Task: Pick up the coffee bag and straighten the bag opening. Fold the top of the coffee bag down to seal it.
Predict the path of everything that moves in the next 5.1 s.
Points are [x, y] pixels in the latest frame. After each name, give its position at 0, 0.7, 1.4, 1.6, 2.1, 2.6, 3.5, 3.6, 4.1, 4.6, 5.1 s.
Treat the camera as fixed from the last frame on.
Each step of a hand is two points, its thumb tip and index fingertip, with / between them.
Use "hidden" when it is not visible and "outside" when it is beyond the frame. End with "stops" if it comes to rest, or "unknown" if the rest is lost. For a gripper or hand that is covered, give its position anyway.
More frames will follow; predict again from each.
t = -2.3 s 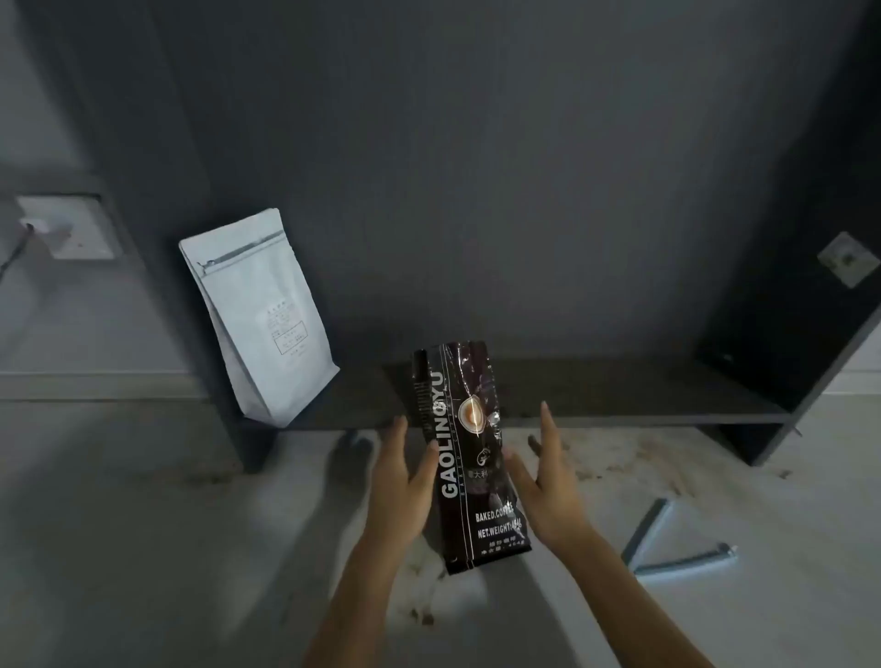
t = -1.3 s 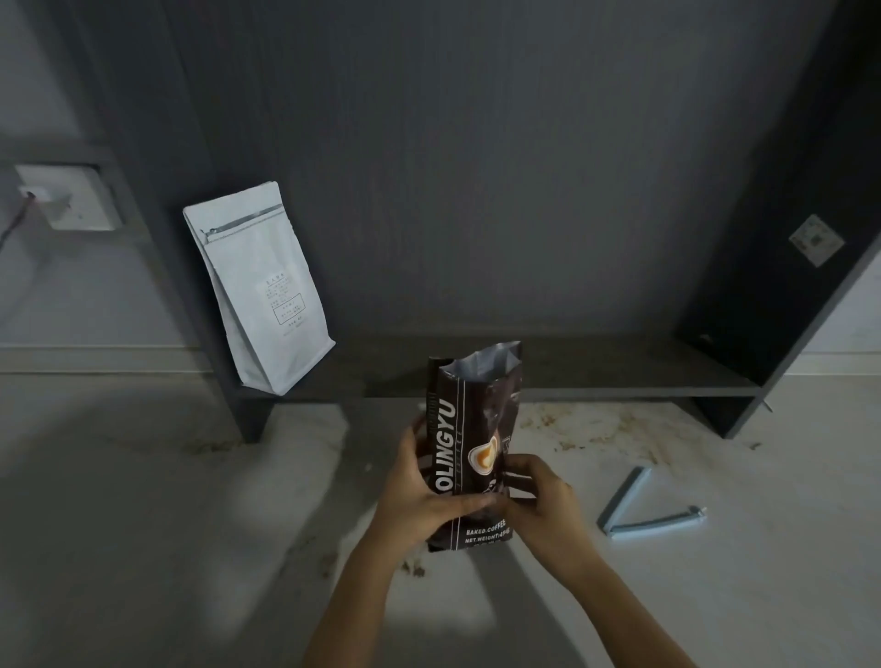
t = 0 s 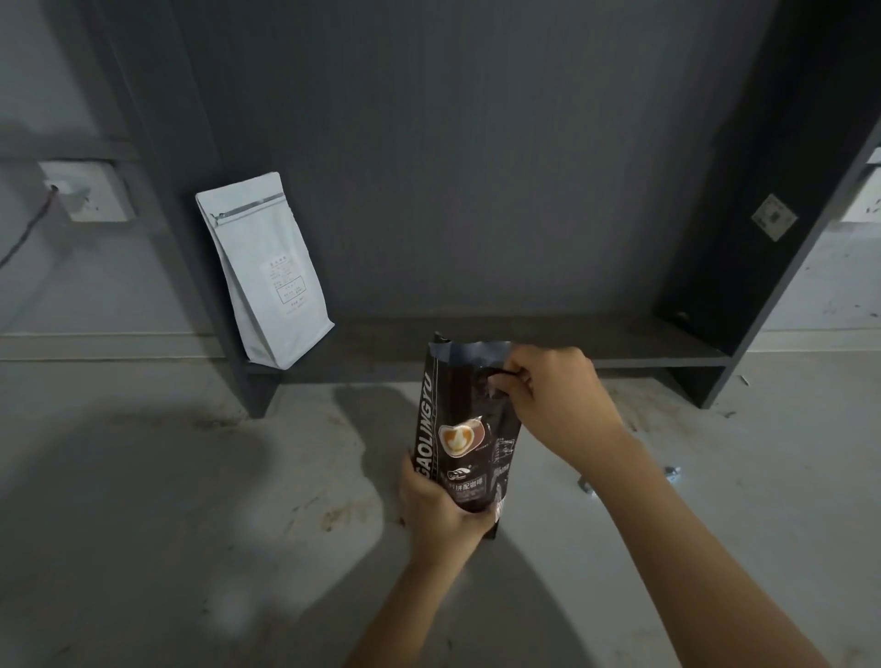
dark brown coffee bag: [465, 441] [481, 437] [473, 454] [470, 456] [473, 455] [478, 466] [475, 490] [476, 488] [476, 495] [472, 509] [472, 505]
left hand: [505, 506]/[411, 451] [493, 517]/[438, 476] [480, 520]/[441, 451] [471, 519]/[449, 467] [468, 516]/[433, 475] [476, 531]/[441, 496] [465, 444]/[465, 437] [451, 435]/[455, 426] [451, 420]/[451, 403] [450, 458]/[457, 420] [452, 481]/[443, 447]
right hand: [493, 372]/[511, 381] [472, 511]/[494, 435] [474, 520]/[474, 467] [468, 517]/[472, 455] [475, 501]/[490, 438] [479, 488]/[488, 447] [508, 438]/[507, 438] [514, 431]/[507, 427] [527, 417]/[526, 401] [517, 453]/[515, 408] [505, 484]/[503, 447]

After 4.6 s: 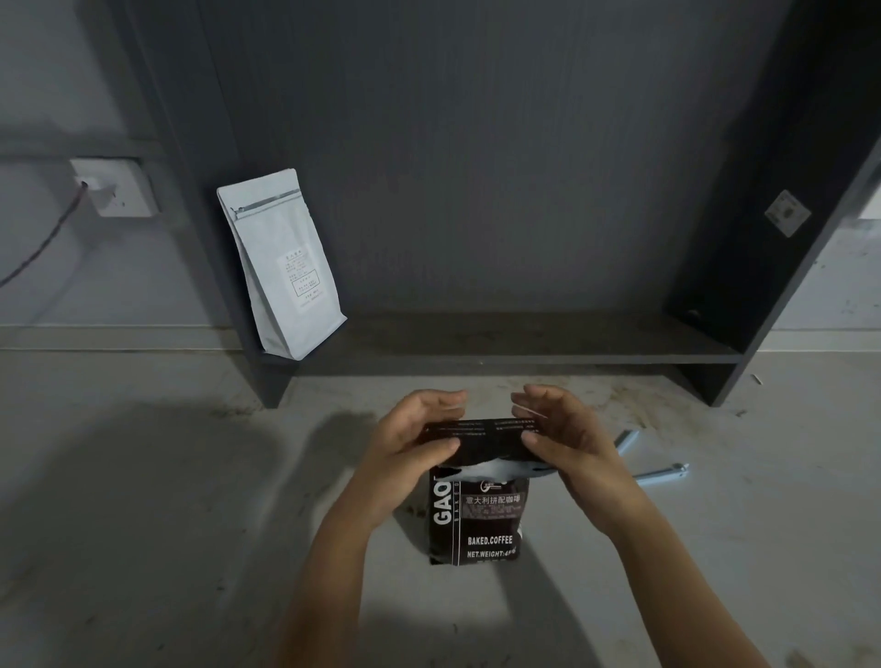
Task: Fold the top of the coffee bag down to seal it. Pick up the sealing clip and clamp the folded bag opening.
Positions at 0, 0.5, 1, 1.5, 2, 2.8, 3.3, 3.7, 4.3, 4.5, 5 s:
dark brown coffee bag: [478, 493] [478, 492] [479, 498] [480, 505] [482, 509] [484, 516] [487, 517] [488, 509] [480, 491] [478, 486] [477, 481]
light blue sealing clip: [641, 466] [641, 466] [641, 466] [641, 466] [641, 466] [641, 466] [641, 466] [641, 466] [641, 466] [641, 466] [605, 442]
left hand: [457, 444]/[464, 407] [459, 468]/[451, 435] [451, 469]/[452, 452] [449, 475]/[454, 463] [453, 479]/[465, 459] [445, 462]/[470, 462] [441, 462]/[468, 465] [462, 453]/[473, 453] [455, 443]/[455, 443] [453, 439]/[454, 437] [454, 431]/[457, 426]
right hand: [523, 440]/[522, 397] [511, 472]/[509, 436] [505, 475]/[535, 472] [509, 483]/[541, 481] [488, 482]/[495, 467] [490, 461]/[492, 463] [513, 457]/[506, 453] [521, 477]/[526, 481] [566, 448]/[586, 419] [566, 484]/[588, 454] [593, 470]/[584, 459]

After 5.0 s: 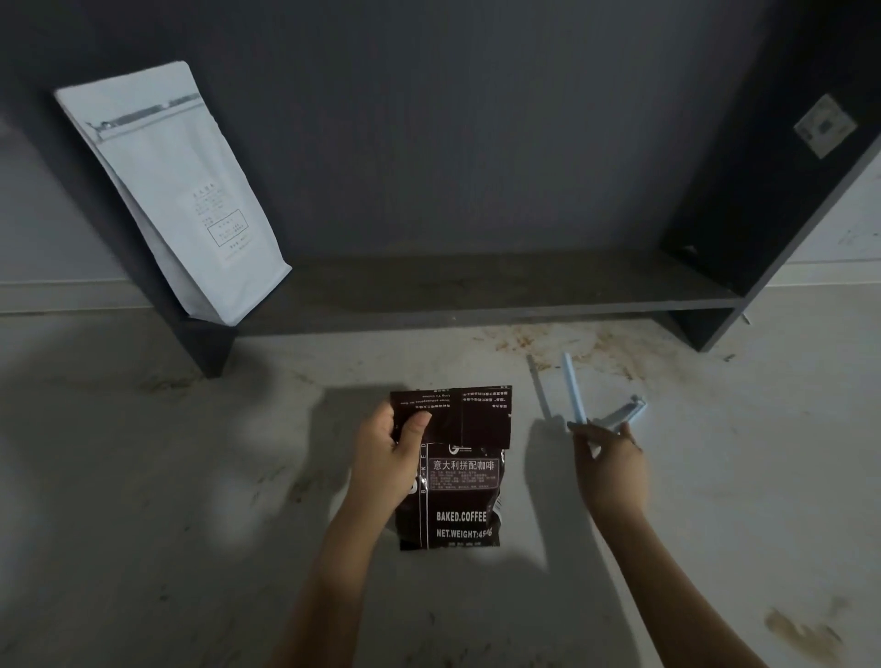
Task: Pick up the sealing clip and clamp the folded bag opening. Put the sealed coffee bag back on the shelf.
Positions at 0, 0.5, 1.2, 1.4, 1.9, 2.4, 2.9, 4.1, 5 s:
dark brown coffee bag: [452, 467] [454, 483] [456, 501] [457, 499] [463, 507] [462, 511] [462, 511] [442, 451] [287, 255]
light blue sealing clip: [595, 408] [527, 331] [456, 425] [449, 443] [454, 443] [448, 446] [450, 447] [433, 404] [254, 210]
left hand: [424, 409]/[427, 405] [434, 431]/[430, 422] [433, 455]/[435, 450] [433, 448]/[442, 442] [424, 447]/[425, 420] [409, 443]/[412, 433] [409, 444]/[412, 433] [422, 491]/[403, 421] [311, 293]/[279, 261]
right hand: [579, 436]/[569, 423] [551, 398]/[555, 361] [523, 439]/[523, 399] [505, 446]/[502, 403] [479, 448]/[489, 413] [462, 443]/[467, 432] [467, 444]/[474, 420] [463, 502]/[463, 451] [335, 312]/[330, 243]

